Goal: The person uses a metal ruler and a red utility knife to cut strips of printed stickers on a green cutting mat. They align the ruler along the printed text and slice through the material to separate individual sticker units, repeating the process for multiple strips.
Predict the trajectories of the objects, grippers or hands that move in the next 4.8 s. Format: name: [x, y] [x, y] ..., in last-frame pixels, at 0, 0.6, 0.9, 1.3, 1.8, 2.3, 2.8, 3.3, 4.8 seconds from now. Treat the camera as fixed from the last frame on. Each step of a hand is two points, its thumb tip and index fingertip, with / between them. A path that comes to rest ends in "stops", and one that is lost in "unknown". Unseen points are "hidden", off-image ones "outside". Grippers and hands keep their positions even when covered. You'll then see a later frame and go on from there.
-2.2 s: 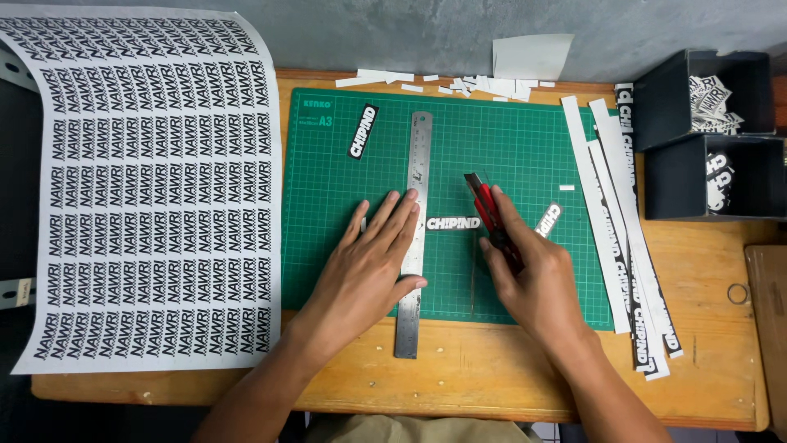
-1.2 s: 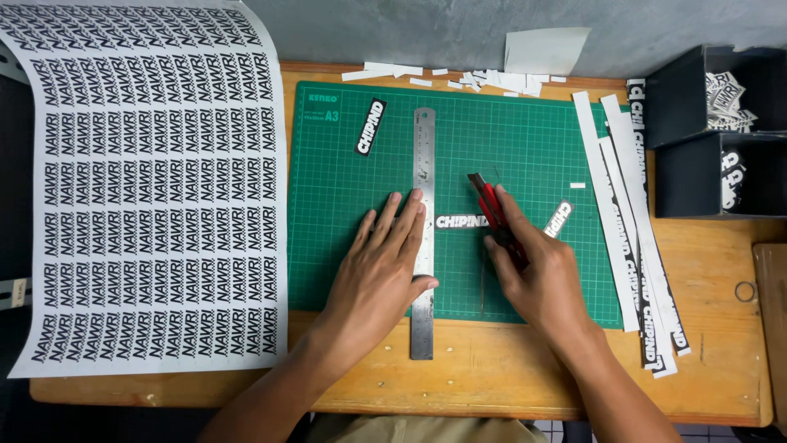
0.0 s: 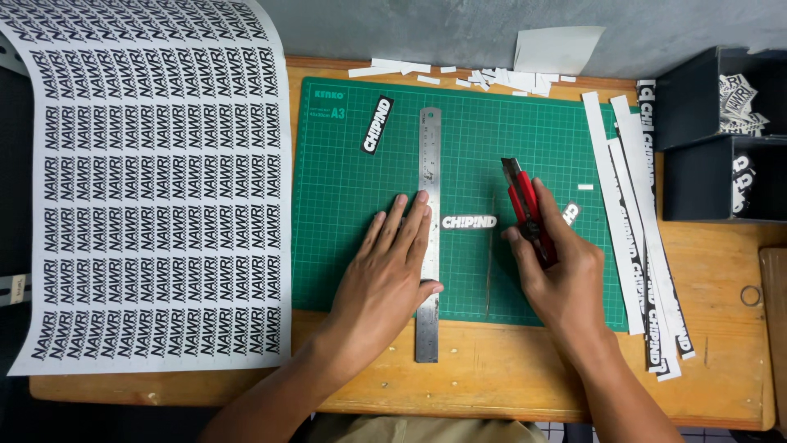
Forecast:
red utility knife: [526, 209] [527, 207] [542, 205] [558, 200] [548, 203] [495, 235] [456, 250] [450, 272] [476, 225]
left hand: [439, 289]/[428, 211] [432, 282]/[429, 209] [431, 283]/[430, 210] [434, 280]/[432, 208] [433, 279]/[432, 208] [433, 277]/[429, 216] [428, 279]/[427, 228] [427, 272]/[426, 228] [445, 259]/[443, 191]
right hand: [516, 240]/[537, 187] [516, 237]/[538, 185] [527, 231]/[553, 179] [545, 226]/[573, 166] [535, 229]/[559, 169] [490, 261]/[498, 197] [457, 283]/[457, 225] [458, 311]/[451, 246] [488, 257]/[485, 206]

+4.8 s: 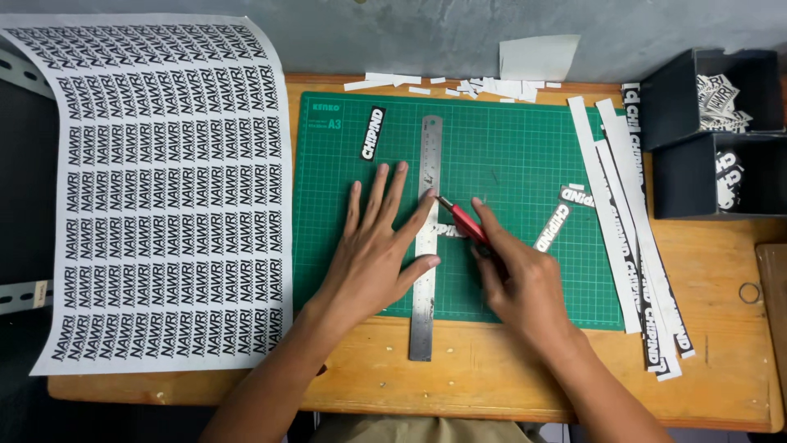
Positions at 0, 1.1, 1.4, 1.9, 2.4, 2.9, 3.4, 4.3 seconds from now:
red utility knife: [469, 226] [494, 224] [495, 224] [521, 217] [541, 213] [457, 245] [449, 246] [495, 249]
single CHIPIND sticker: [453, 230] [453, 230] [453, 230] [453, 230] [453, 230] [453, 230] [453, 230] [468, 214]
left hand: [439, 259]/[435, 194] [438, 266]/[436, 198] [440, 268]/[438, 200] [442, 266]/[434, 198] [436, 266]/[433, 210] [433, 264]/[428, 234] [421, 258]/[429, 232] [442, 261]/[452, 219]
right hand: [482, 257]/[476, 208] [501, 259]/[504, 206] [501, 258]/[504, 206] [514, 246]/[530, 188] [527, 236]/[559, 172] [462, 279]/[463, 220] [459, 280]/[453, 222] [486, 267]/[492, 223]

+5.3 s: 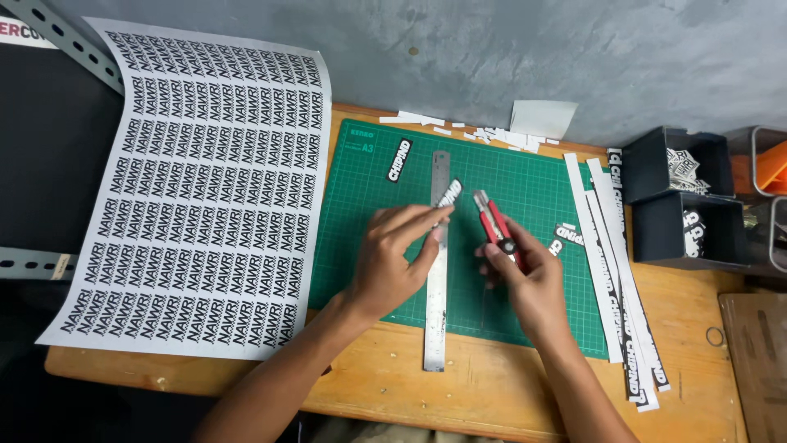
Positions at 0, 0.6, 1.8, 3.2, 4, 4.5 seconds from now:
red utility knife: [496, 229] [533, 223] [548, 219] [572, 241] [568, 251] [578, 257]
single CHIPIND sticker: [400, 160] [400, 160] [459, 250] [507, 261] hidden hidden
single CHIPIND sticker: [448, 198] [491, 240] [508, 236] [537, 254] [527, 280] [528, 288]
left hand: [437, 232]/[457, 209] [436, 236]/[458, 201] [449, 260]/[460, 248] [516, 268]/[522, 258] [514, 298]/[525, 265] [513, 289]/[525, 260]
right hand: [490, 248]/[498, 218] [515, 234]/[530, 211] [527, 230]/[556, 201] [567, 266]/[574, 236] [569, 276]/[570, 243] [582, 281]/[582, 251]

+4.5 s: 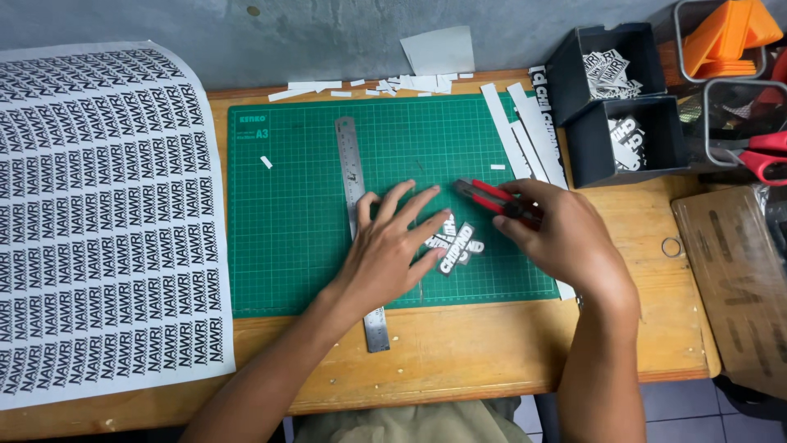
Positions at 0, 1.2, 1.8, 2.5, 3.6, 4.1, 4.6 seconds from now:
red utility knife: [497, 202] [490, 231] [530, 222] [733, 178] [555, 172] [533, 165] [550, 154]
single CHIPIND sticker: [454, 246] [440, 232] [468, 213] [669, 122] hidden hidden hidden
left hand: [439, 250]/[446, 217] [435, 246]/[434, 237] [471, 223]/[460, 208] [649, 141]/[680, 121] unknown
right hand: [503, 227]/[503, 193] [501, 244]/[483, 222] [542, 240]/[515, 205] [709, 207]/[746, 167] [546, 196]/[560, 183] [530, 199]/[553, 182] [533, 192]/[552, 176]

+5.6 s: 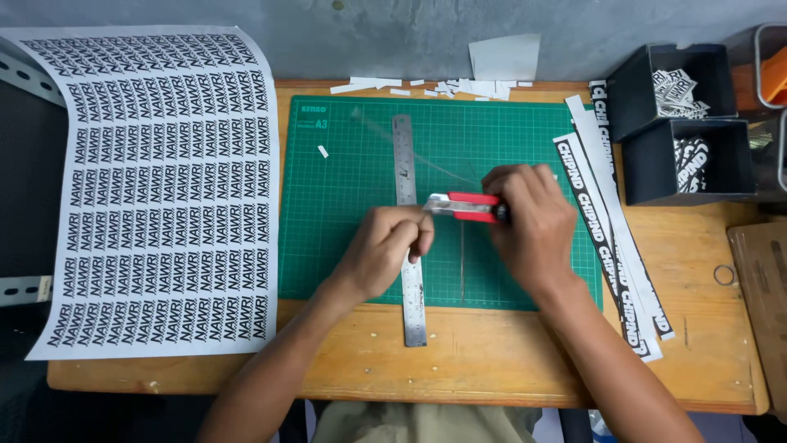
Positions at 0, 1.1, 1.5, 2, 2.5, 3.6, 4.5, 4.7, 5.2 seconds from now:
red utility knife: [471, 207] [504, 194] [450, 219] [451, 229] [452, 230] [500, 191] [503, 193] [502, 193] [496, 195]
metal ruler: [408, 230] [408, 230] [408, 230] [408, 230] [402, 228] [441, 225] [486, 233] [490, 236] [491, 247]
long CHIPIND sticker strip: [449, 175] [426, 215] [385, 194] [385, 194] [391, 192] [423, 209] [405, 204] [407, 200] [414, 206]
left hand: [420, 223]/[424, 253] [419, 219]/[423, 216] [377, 203]/[383, 189] [389, 224]/[390, 190] [399, 226]/[400, 182] [441, 222]/[443, 186] [418, 208]/[443, 195] [419, 208]/[443, 186] [415, 217]/[449, 204]
right hand: [496, 194]/[490, 199] [450, 205]/[484, 217] [435, 238]/[459, 227] [445, 231]/[464, 227] [444, 233]/[463, 233] [452, 218]/[481, 210] [488, 210]/[501, 209] [494, 212]/[505, 206] [503, 226]/[506, 208]

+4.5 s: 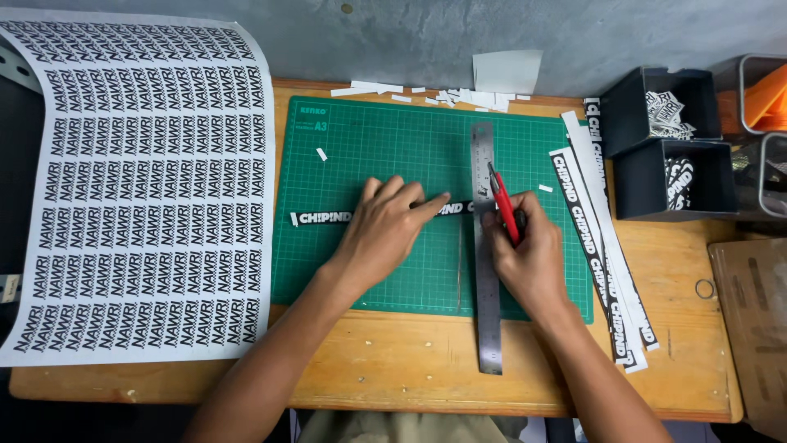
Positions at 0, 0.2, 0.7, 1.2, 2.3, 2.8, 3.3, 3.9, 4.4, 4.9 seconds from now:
red utility knife: [504, 206] [502, 205] [495, 207] [558, 184] [586, 217] [576, 209] stops
metal ruler: [486, 245] [489, 247] [488, 258] [490, 259] [514, 250] stops
left hand: [419, 218]/[444, 205] [419, 217]/[444, 196] [415, 226]/[451, 215] [498, 283]/[496, 217] [532, 283]/[535, 202] [535, 282]/[535, 204] [536, 280]/[535, 205] [532, 271]/[535, 213] [524, 278]/[524, 226] [529, 281]/[525, 225]
right hand: [488, 222]/[502, 221] [494, 224]/[505, 219] [501, 238]/[505, 220] [539, 200]/[564, 204] [602, 203]/[579, 194] [591, 204]/[572, 180] stops

